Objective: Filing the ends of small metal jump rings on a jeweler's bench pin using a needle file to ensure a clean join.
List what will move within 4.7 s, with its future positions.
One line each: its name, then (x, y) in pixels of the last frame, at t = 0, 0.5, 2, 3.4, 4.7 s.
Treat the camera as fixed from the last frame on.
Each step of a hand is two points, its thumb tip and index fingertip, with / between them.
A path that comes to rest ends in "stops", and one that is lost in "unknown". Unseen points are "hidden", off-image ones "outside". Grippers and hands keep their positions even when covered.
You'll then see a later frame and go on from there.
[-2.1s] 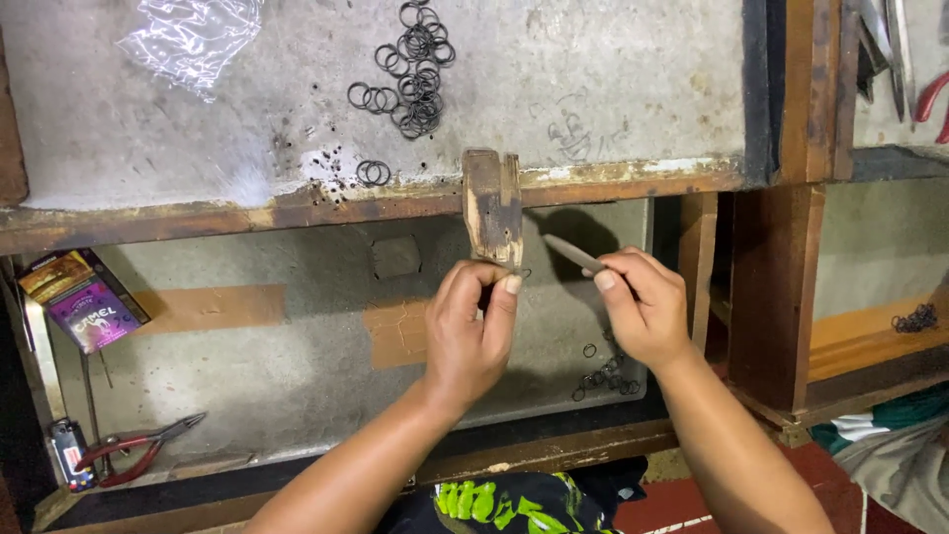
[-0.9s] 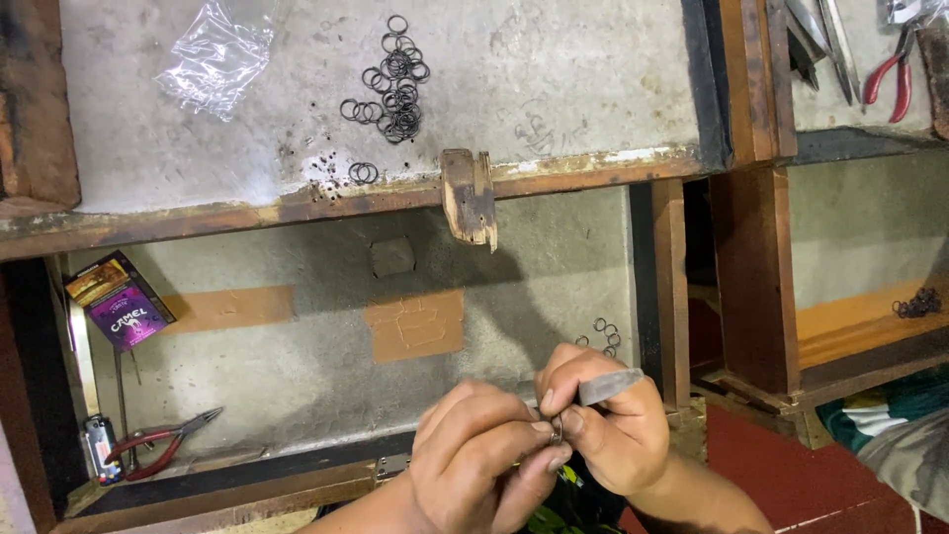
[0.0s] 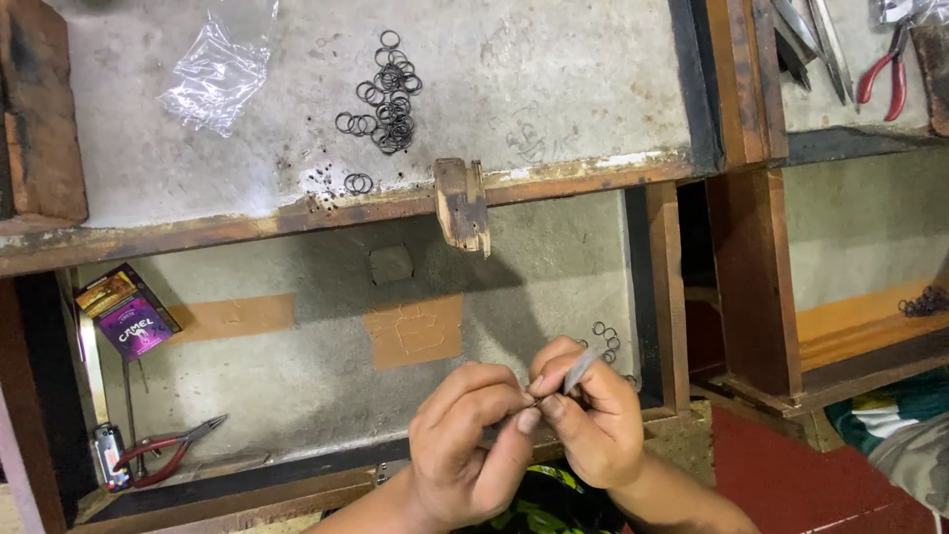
metal needle file: (578, 371) (593, 366) (577, 369) (568, 343) (562, 343)
left hand: (527, 408)/(523, 406) (537, 422)/(528, 398) (537, 425)/(522, 409) (535, 416)/(531, 396) (499, 386)/(504, 365)
right hand: (550, 398)/(536, 393) (561, 401)/(547, 396) (552, 400)/(541, 400) (551, 376)/(534, 388) (591, 388)/(578, 381)

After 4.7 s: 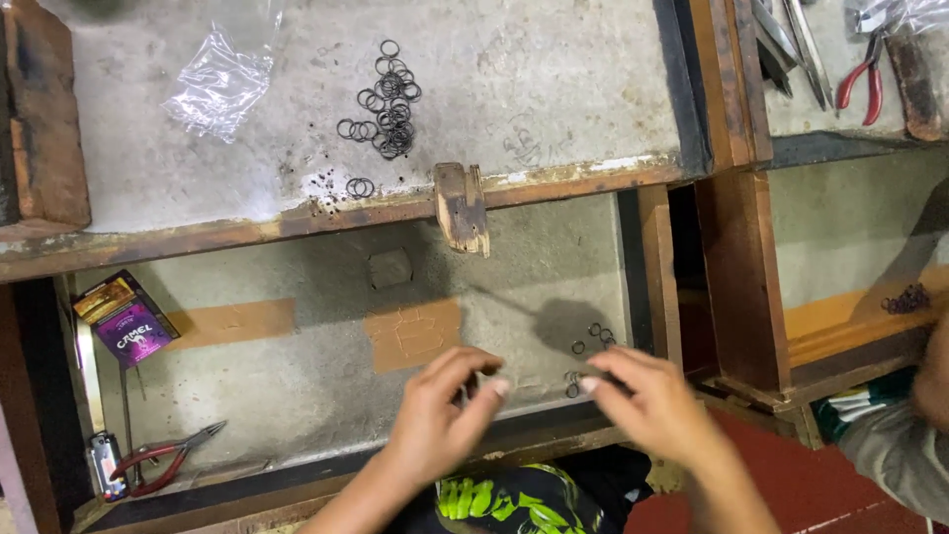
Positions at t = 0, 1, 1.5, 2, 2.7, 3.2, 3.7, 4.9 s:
metal needle file: (560, 343) (540, 303) (541, 300) (544, 310) (479, 313) (430, 363) (406, 399) (437, 177)
small dark jump ring: (356, 187) (356, 187) (354, 187) (419, 284) (455, 337) (446, 341) (430, 356) (390, 336)
small dark jump ring: (365, 187) (365, 187) (363, 184) (427, 286) (468, 341) (450, 349) (433, 356) (383, 160)
left hand: (501, 384)/(504, 364) (418, 302)/(410, 285) (340, 194)/(351, 173) (426, 288)/(440, 279) (451, 342)/(449, 338) (446, 340)/(440, 344) (430, 356)/(426, 350) (385, 335)/(378, 330)
right hand: (590, 387)/(577, 380) (555, 341)/(550, 313) (555, 335)/(549, 309) (538, 351)/(533, 316) (475, 342)/(473, 344) (471, 361)/(465, 347) (450, 362)/(441, 358) (469, 215)/(457, 192)

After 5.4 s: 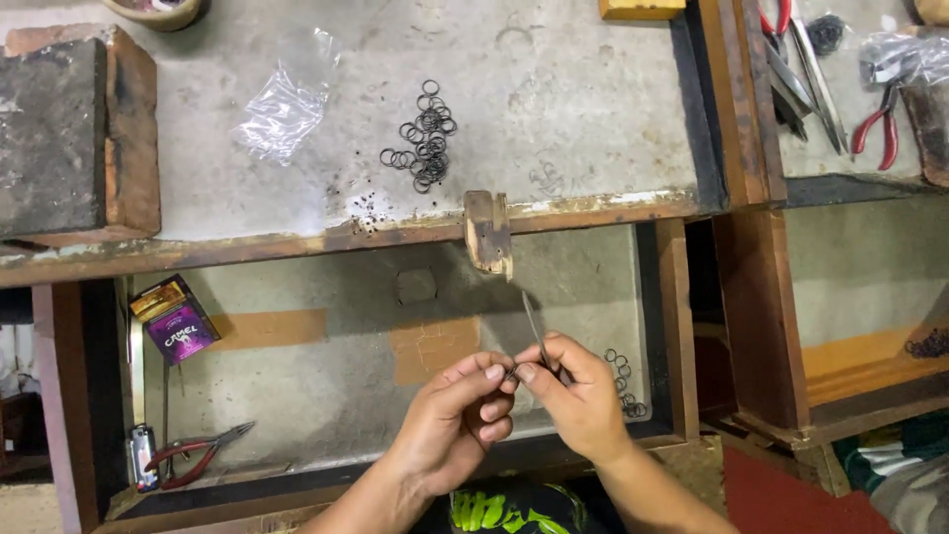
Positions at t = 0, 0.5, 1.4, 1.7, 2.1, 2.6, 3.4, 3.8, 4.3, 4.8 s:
metal needle file: (537, 332) (538, 353) (515, 392) (502, 395) (508, 410) (517, 427) (538, 382) (539, 374) (543, 363) (541, 372)
small dark jump ring: (509, 369) (515, 383) (508, 414) (505, 410) (506, 400) (514, 406) (524, 393) (527, 391) stops
left hand: (501, 371)/(505, 371) (506, 387)/(513, 389) (499, 409)/(514, 404) (496, 406)/(489, 409) (506, 390)/(497, 403) (505, 394)/(506, 402) (513, 389)/(522, 385) (514, 387)/(527, 380) (521, 382)/(535, 381) (518, 384)/(520, 386)
right hand: (521, 368)/(517, 366) (527, 384)/(530, 386) (506, 416)/(518, 413) (511, 411)/(517, 409) (509, 396)/(512, 402) (506, 409)/(517, 407) (515, 395)/(526, 384) (526, 388)/(532, 379) stops

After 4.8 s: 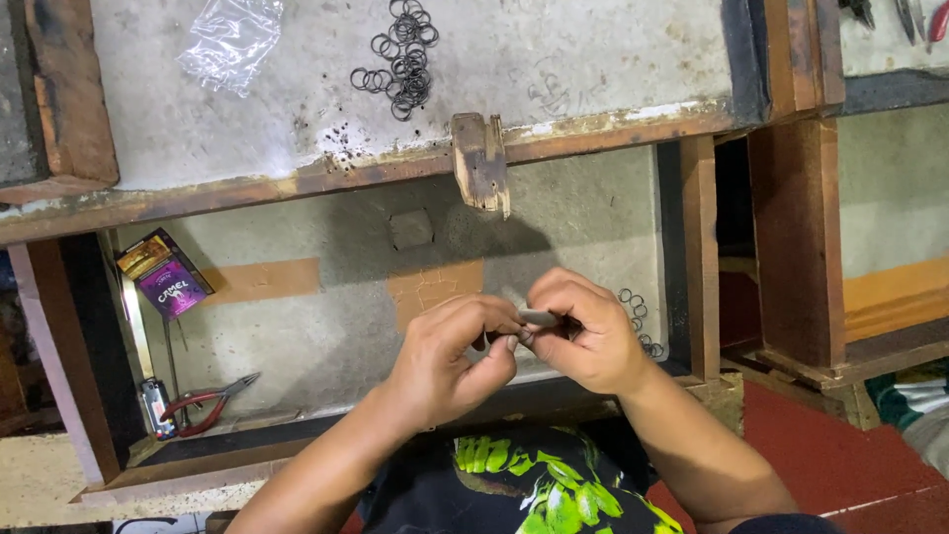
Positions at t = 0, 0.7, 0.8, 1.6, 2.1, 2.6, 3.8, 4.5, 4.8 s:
metal needle file: (540, 319) (542, 237) (535, 206) (536, 178) (528, 178) (498, 194) (532, 219) (501, 208) (493, 202)
small dark jump ring: (523, 335) (514, 281) (512, 259) (506, 222) stops
left hand: (512, 333)/(514, 336) (510, 282)/(509, 288) (505, 260)/(508, 266) (497, 224)/(500, 229) (499, 212)/(500, 217) (500, 214)/(504, 208) stops
right hand: (521, 330)/(528, 326) (521, 287)/(525, 271) (519, 262)/(523, 251) (511, 224)/(519, 215) (498, 230)/(507, 214) (537, 198)/(527, 218) (567, 236)/(554, 226) (537, 202)/(531, 222) (532, 196)/(528, 219)

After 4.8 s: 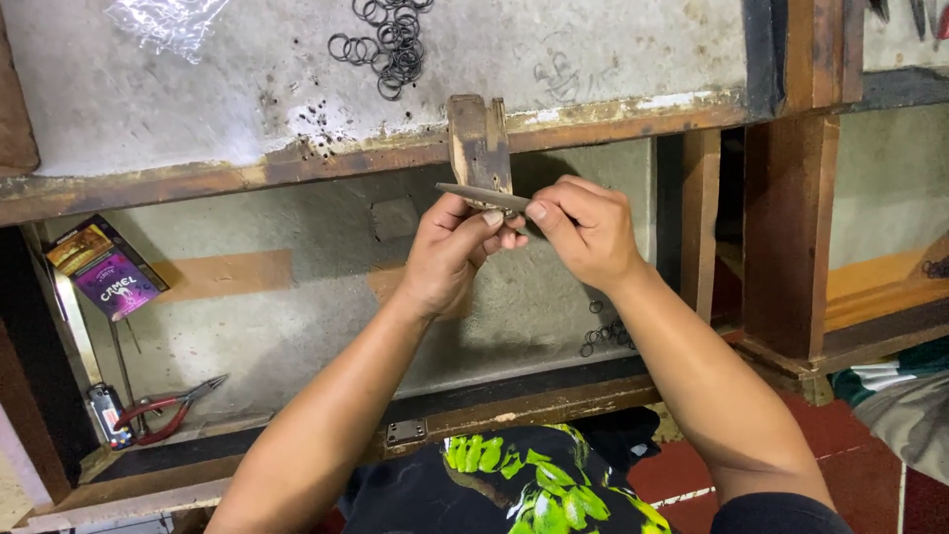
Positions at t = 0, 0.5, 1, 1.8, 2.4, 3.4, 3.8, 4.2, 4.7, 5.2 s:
metal needle file: (491, 197) (503, 205) (473, 204) (475, 204) (498, 206) (500, 206) (532, 197) (474, 204) (548, 210) (468, 204)
right hand: (535, 193)/(528, 216) (547, 200)/(542, 221) (522, 195)/(520, 217) (524, 195)/(520, 221) (543, 201)/(546, 224) (545, 207)/(547, 227) (574, 202)/(571, 224) (525, 195)/(529, 218) (592, 214)/(595, 231) (521, 195)/(523, 216)

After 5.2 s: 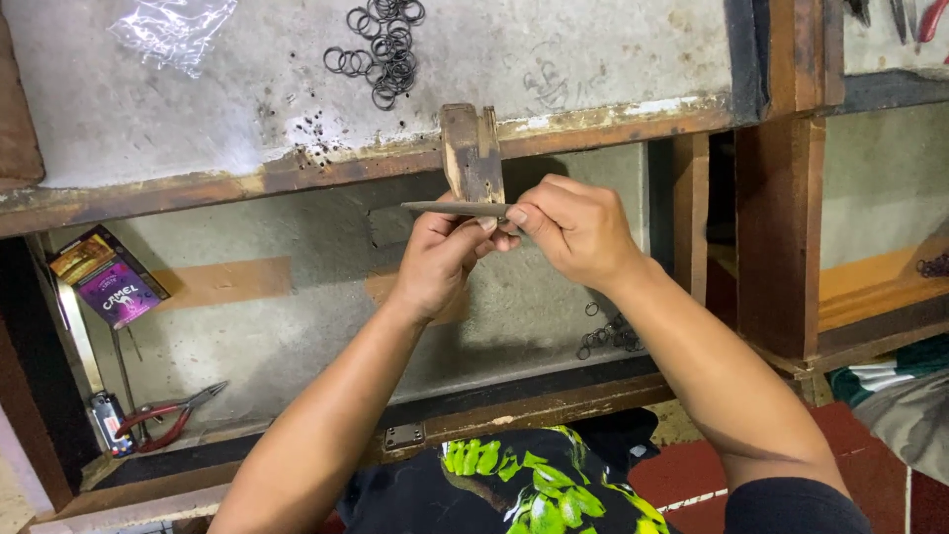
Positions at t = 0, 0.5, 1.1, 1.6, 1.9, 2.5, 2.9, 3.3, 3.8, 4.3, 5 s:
metal needle file: (463, 209) (510, 212) (464, 211) (538, 207) (465, 211) (548, 208) (469, 210) (519, 213) (473, 209) (554, 201) (577, 308)
small dark jump ring: (501, 221) (502, 221) (501, 223) (502, 219) (500, 222) (502, 220) (501, 221) (501, 221) (501, 221) (501, 219) (535, 322)
left hand: (493, 225)/(494, 210) (493, 223)/(497, 205) (493, 224)/(494, 207) (491, 221)/(496, 207) (490, 225)/(491, 207) (491, 219)/(497, 206) (492, 222)/(495, 207) (490, 218)/(495, 205) (491, 222)/(495, 207) (491, 218)/(494, 206) (523, 312)/(533, 302)
right hand: (513, 200)/(516, 221) (555, 215)/(558, 230) (510, 204)/(518, 224) (578, 210)/(582, 227) (516, 205)/(523, 224) (583, 212)/(586, 230) (519, 202)/(528, 222) (565, 216)/(571, 229) (523, 200)/(530, 220) (594, 211)/(597, 225) (540, 337)/(542, 328)

